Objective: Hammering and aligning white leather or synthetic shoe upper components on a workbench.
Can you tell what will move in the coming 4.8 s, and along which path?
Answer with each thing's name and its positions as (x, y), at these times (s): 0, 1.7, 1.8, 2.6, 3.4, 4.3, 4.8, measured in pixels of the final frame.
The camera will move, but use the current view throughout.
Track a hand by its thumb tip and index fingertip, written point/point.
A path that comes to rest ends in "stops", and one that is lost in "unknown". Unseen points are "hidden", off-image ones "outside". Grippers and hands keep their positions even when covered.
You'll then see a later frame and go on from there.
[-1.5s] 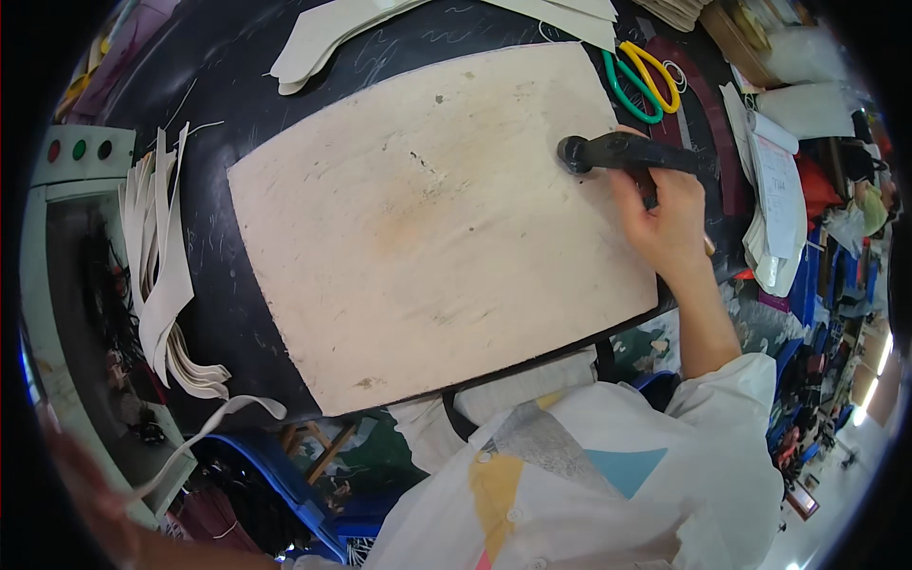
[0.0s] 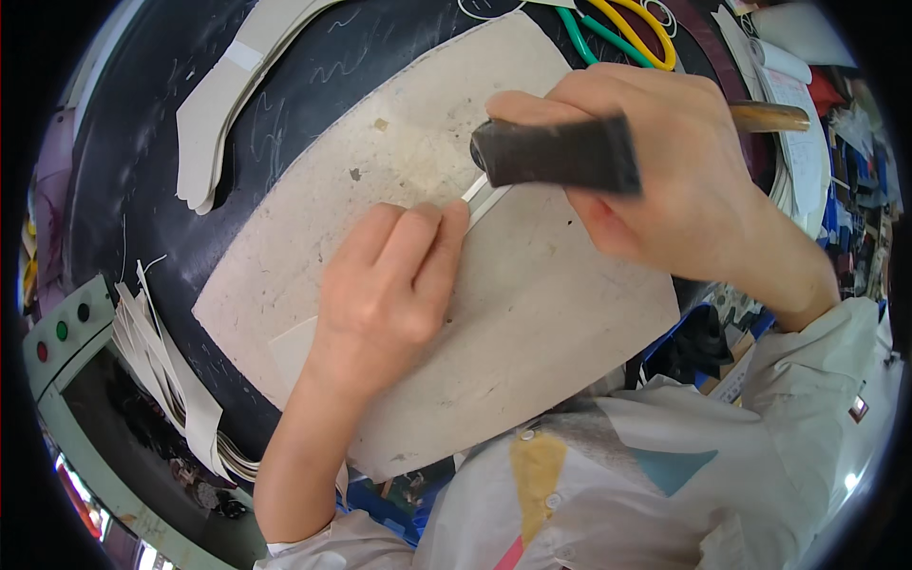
black hammer with wooden handle: (570, 154) (532, 87) (538, 86) (508, 146) (494, 167) (459, 303) (419, 347)
white leather shoe upper piece: (306, 349) (413, 406) (413, 407) (426, 427) (428, 402) stops
left hand: (432, 253)/(452, 211) (431, 226)/(448, 186) (430, 226)/(445, 185) (417, 265)/(424, 227) (402, 302)/(411, 275) (385, 339)/(389, 324) (373, 370)/(373, 353)
right hand: (588, 168)/(503, 122) (534, 109)/(453, 81) (533, 114)/(455, 87) (523, 160)/(434, 141) (507, 197)/(422, 192) (459, 263)/(373, 269) (437, 321)/(337, 334)

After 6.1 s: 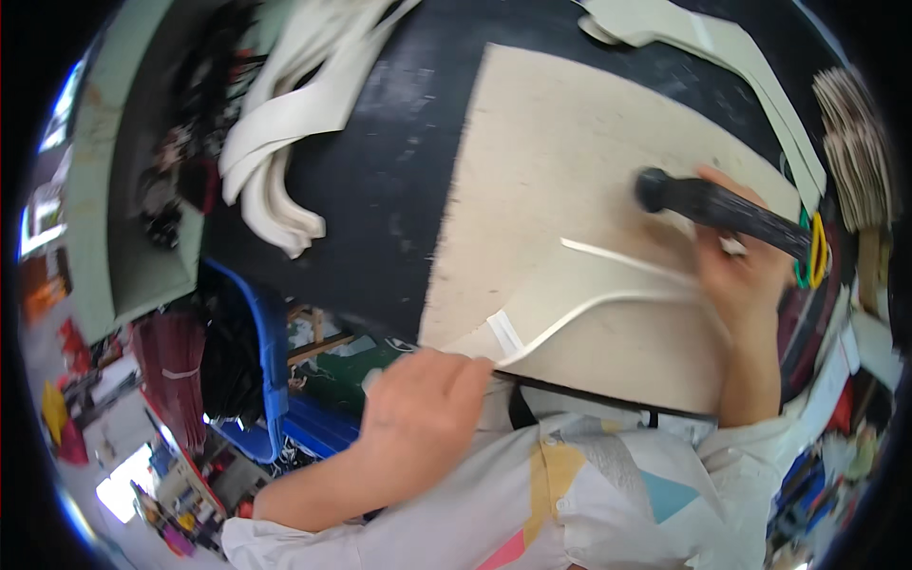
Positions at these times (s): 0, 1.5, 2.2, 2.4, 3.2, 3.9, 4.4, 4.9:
black hammer with wooden handle: (720, 209) (729, 260) (806, 314) (731, 275) (728, 267) (727, 246) (723, 252) (685, 267)
white leather shoe upper piece: (534, 306) (332, 104) stops
white leather shoe upper piece: (701, 34) (810, 88) (660, 317) (643, 306) (649, 298) (636, 290) (642, 277) (613, 282)
left hand: (465, 378)/(479, 357) (757, 5)/(782, 8) (637, 247)/(639, 220) (640, 252)/(651, 230) (585, 269)/(632, 249) (586, 255)/(618, 244) (589, 244)/(625, 236) (591, 250)/(600, 228)
right hand: (704, 212)/(697, 173) (715, 261)/(739, 215) (788, 311)/(807, 281) (716, 289)/(729, 262) (716, 270)/(709, 221) (707, 269)/(696, 221) (707, 271)/(692, 213) (686, 279)/(663, 214)

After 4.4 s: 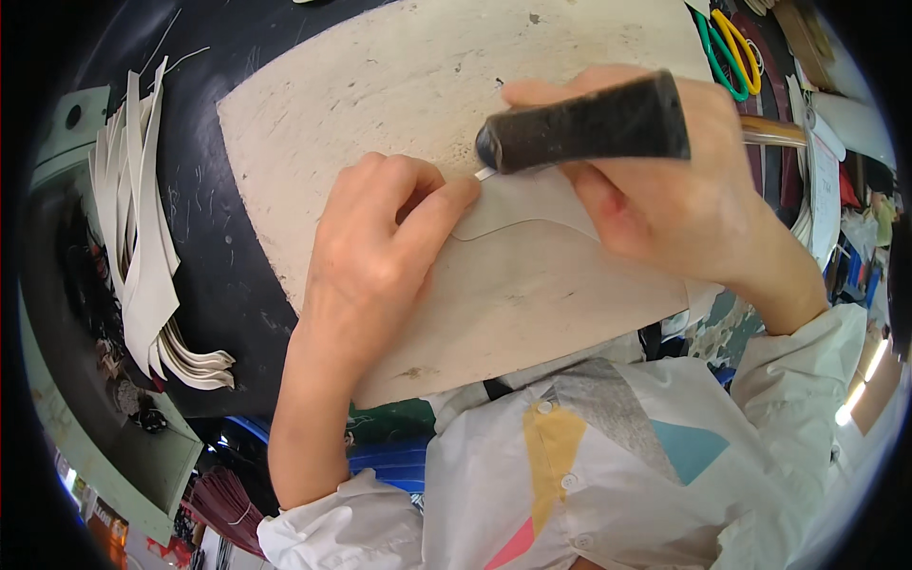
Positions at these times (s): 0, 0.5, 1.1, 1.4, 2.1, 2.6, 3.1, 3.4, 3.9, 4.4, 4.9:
black hammer with wooden handle: (596, 128) (546, 187) (574, 188) (537, 199) (536, 218) (549, 236) (690, 56) (725, 102) (657, 76) (639, 29) (666, 179)
white leather shoe upper piece: (534, 199) (502, 227) (499, 225) (499, 224) (485, 238) (461, 205) (496, 114) (584, 215) (659, 257) (582, 199) (495, 232)
left hand: (432, 221)/(461, 188) (441, 224)/(426, 201) (463, 239)/(437, 219) (465, 239)/(441, 225) (458, 244)/(441, 230) (467, 246)/(452, 234) (307, 51)/(305, 49) (438, 72)/(443, 71) (529, 141)/(523, 134) (586, 356)/(616, 305) (402, 336)/(443, 262)
right hand: (592, 162)/(511, 112) (564, 194)/(467, 145) (559, 193)/(441, 155) (529, 196)/(447, 151) (520, 218)/(446, 164) (542, 203)/(445, 167) (632, 70)/(602, 29) (684, 105)/(656, 62) (643, 116)/(646, 98) (657, 76)/(650, 60) (661, 191)/(643, 150)

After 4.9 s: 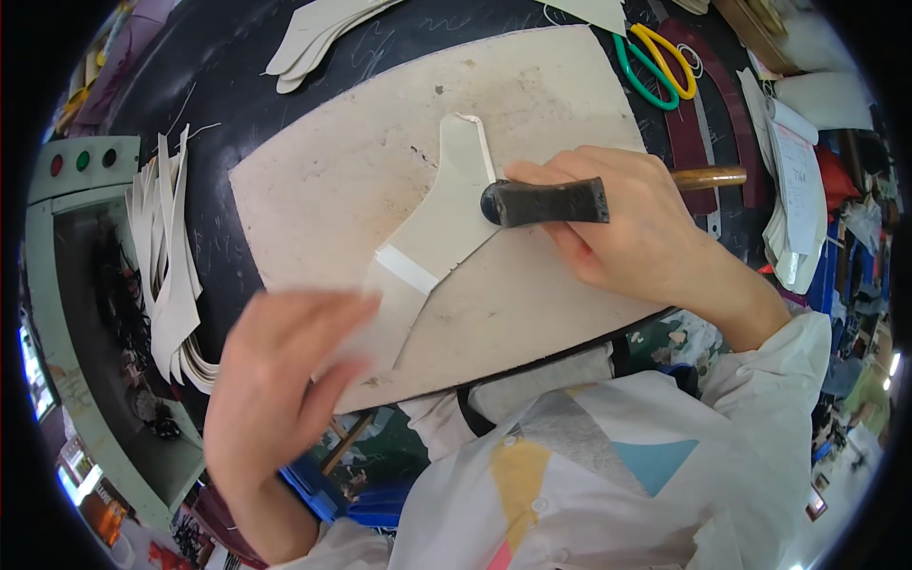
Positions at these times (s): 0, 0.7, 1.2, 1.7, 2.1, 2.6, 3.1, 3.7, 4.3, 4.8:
black hammer with wooden handle: (559, 202) (553, 170) (549, 140) (525, 157) (521, 153) (506, 159) (537, 183) (509, 162) (552, 196) (517, 169)
white leather shoe upper piece: (410, 266) (438, 309) (441, 312) (442, 311) (440, 312) (450, 313) (460, 307) (479, 283) (487, 284) (491, 274)
left hand: (346, 344)/(367, 288) (462, 189)/(457, 164) (456, 191)/(446, 179) (449, 196)/(448, 171) (443, 196)/(441, 172) (453, 204)/(441, 186) (454, 209)/(446, 189) (465, 207)/(453, 195) (468, 215)/(454, 200) (468, 225)/(458, 207)
right hand: (559, 214)/(527, 182) (553, 170)/(499, 116) (551, 157)/(495, 114) (535, 165)/(478, 118) (530, 162)/(467, 124) (525, 174)/(460, 132) (507, 173)/(450, 121) (520, 179)/(457, 125) (526, 178)/(457, 125) (530, 176)/(461, 132)

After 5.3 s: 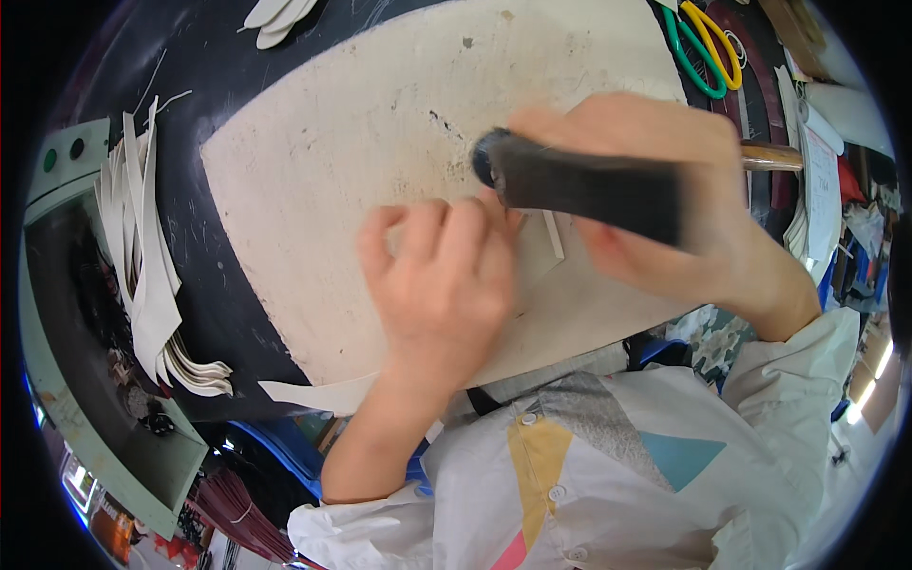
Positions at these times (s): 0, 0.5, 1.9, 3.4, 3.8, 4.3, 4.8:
black hammer with wooden handle: (591, 185) (577, 228) (564, 195) (555, 120) (560, 258) (507, 324) (643, 101)
white leather shoe upper piece: (530, 264) (523, 271) (492, 258) (502, 240) (497, 282) (507, 178) (548, 167)
left hand: (500, 225)/(483, 205) (474, 284)/(480, 233) (449, 240)/(461, 221) (462, 249)/(464, 221) (443, 291)/(454, 270) (413, 332)/(430, 302) (457, 216)/(492, 183)
right hand: (582, 182)/(514, 129) (586, 206)/(510, 164) (583, 188)/(514, 146) (546, 160)/(490, 133) (546, 234)/(465, 206) (518, 274)/(450, 238) (594, 131)/(567, 95)

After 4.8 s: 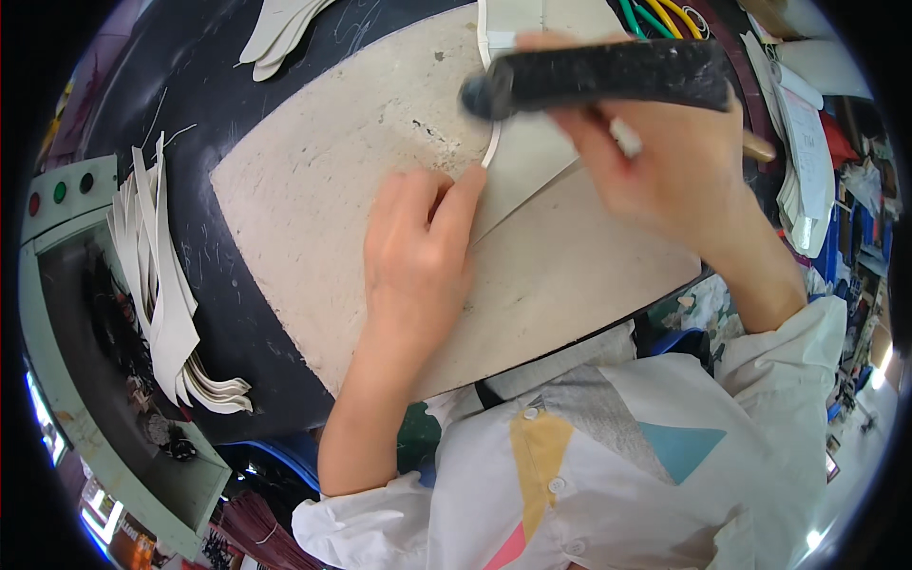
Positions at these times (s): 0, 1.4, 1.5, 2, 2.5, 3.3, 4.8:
black hammer with wooden handle: (598, 78) (477, 173) (509, 244) (479, 306) (456, 340) (405, 347) (636, 78)
white leather shoe upper piece: (527, 157) (467, 217) (499, 111) (495, 135) (491, 154) (468, 167) hidden
left hand: (449, 213)/(477, 178) (415, 290)/(420, 272) (413, 300)/(418, 280) (405, 327)/(405, 307) (398, 358)/(397, 334) (403, 388)/(390, 368) unknown
right hand: (561, 115)/(527, 84) (512, 209)/(419, 180) (506, 232)/(411, 205) (473, 270)/(393, 251) (464, 308)/(369, 291) (424, 342)/(350, 338) (601, 93)/(598, 69)

